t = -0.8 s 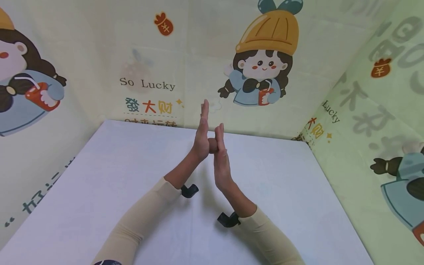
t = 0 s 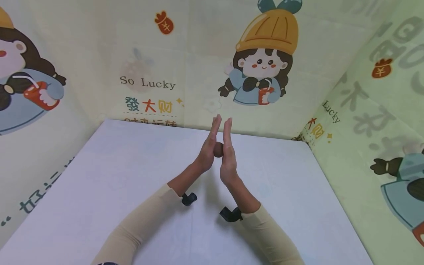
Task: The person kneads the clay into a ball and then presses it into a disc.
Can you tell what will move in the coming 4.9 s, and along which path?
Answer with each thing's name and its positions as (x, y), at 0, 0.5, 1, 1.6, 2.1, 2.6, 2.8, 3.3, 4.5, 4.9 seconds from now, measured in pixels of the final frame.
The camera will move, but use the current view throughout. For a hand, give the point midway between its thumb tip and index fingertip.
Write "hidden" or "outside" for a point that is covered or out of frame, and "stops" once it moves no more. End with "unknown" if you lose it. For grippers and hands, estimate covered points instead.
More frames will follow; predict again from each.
brown clay ball: (218, 149) (226, 151) (229, 150) (219, 149) (214, 149) (217, 151) (219, 152) (223, 151) (216, 148) (214, 148)
left hand: (217, 125) (224, 134) (225, 133) (213, 118) (210, 117) (217, 125) (219, 129) (223, 134) (210, 114) (210, 115)
right hand: (227, 131) (238, 123) (239, 123) (228, 132) (222, 135) (225, 133) (227, 131) (234, 123) (225, 133) (223, 135)

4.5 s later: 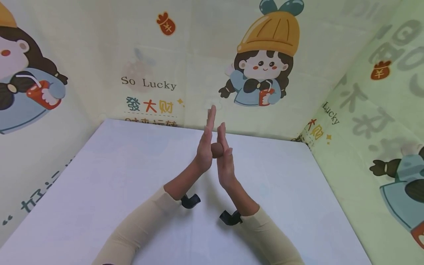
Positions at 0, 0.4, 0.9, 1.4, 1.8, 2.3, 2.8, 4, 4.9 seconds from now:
brown clay ball: (217, 150) (214, 150) (220, 153) (227, 154) (228, 154) (221, 152) (216, 151) (227, 158) (225, 158)
left hand: (211, 116) (211, 117) (220, 128) (225, 137) (224, 134) (215, 121) (211, 117) (225, 142) (220, 132)
right hand: (226, 135) (223, 138) (230, 132) (242, 124) (241, 126) (231, 134) (226, 137) (239, 128) (232, 135)

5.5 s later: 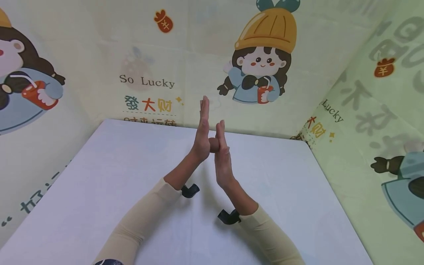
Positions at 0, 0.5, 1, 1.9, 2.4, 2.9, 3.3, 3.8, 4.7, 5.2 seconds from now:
brown clay ball: (214, 145) (216, 143) (223, 146) (220, 145) (213, 144) (212, 142) (216, 142) (221, 148) (227, 148) (221, 146)
left hand: (206, 107) (214, 115) (221, 128) (214, 116) (206, 108) (208, 110) (213, 116) (219, 128) (223, 131) (216, 120)
right hand: (222, 133) (225, 124) (233, 117) (228, 125) (221, 130) (221, 127) (223, 122) (232, 121) (237, 117) (229, 123)

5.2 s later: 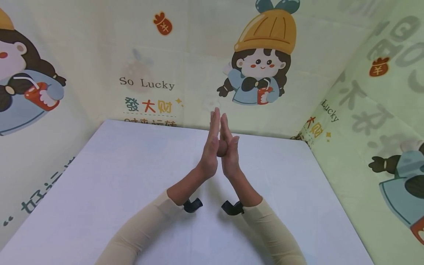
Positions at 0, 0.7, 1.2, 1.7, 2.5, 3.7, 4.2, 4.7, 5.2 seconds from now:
brown clay ball: (222, 148) (214, 145) (215, 145) (218, 147) (226, 151) (220, 151) stops
left hand: (216, 122) (206, 108) (211, 114) (215, 122) (223, 134) (214, 121) (207, 110) (209, 113) (214, 120)
right hand: (230, 124) (221, 132) (225, 130) (228, 126) (238, 120) (228, 130) (224, 134) (223, 136) (229, 131)

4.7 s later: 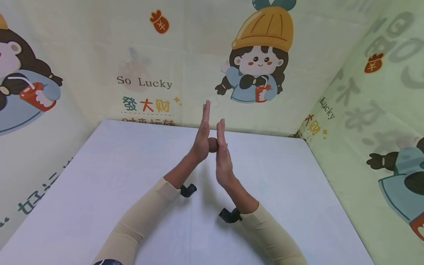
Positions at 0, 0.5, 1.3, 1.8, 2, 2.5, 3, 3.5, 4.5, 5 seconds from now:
brown clay ball: (213, 145) (216, 145) (228, 147) (227, 145) (225, 144) (219, 142) (212, 142) (214, 142) (225, 148) (227, 150)
left hand: (207, 109) (212, 117) (225, 131) (224, 127) (222, 123) (213, 110) (204, 102) (211, 110) (223, 130) (225, 135)
right hand: (221, 132) (227, 127) (242, 112) (238, 114) (235, 117) (227, 124) (221, 129) (225, 126) (238, 118) (239, 117)

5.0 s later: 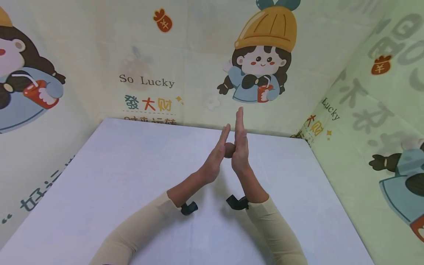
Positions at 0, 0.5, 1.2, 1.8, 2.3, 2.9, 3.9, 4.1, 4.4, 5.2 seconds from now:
brown clay ball: (229, 150) (229, 148) (220, 143) (210, 142) (216, 145) (225, 148) (229, 149) (227, 148) (222, 146) (211, 144)
left hand: (227, 135) (227, 130) (214, 110) (203, 102) (213, 115) (223, 128) (226, 131) (223, 127) (218, 119) (203, 103)
right hand: (242, 118) (240, 118) (228, 125) (218, 133) (226, 129) (237, 122) (239, 119) (237, 121) (232, 123) (221, 135)

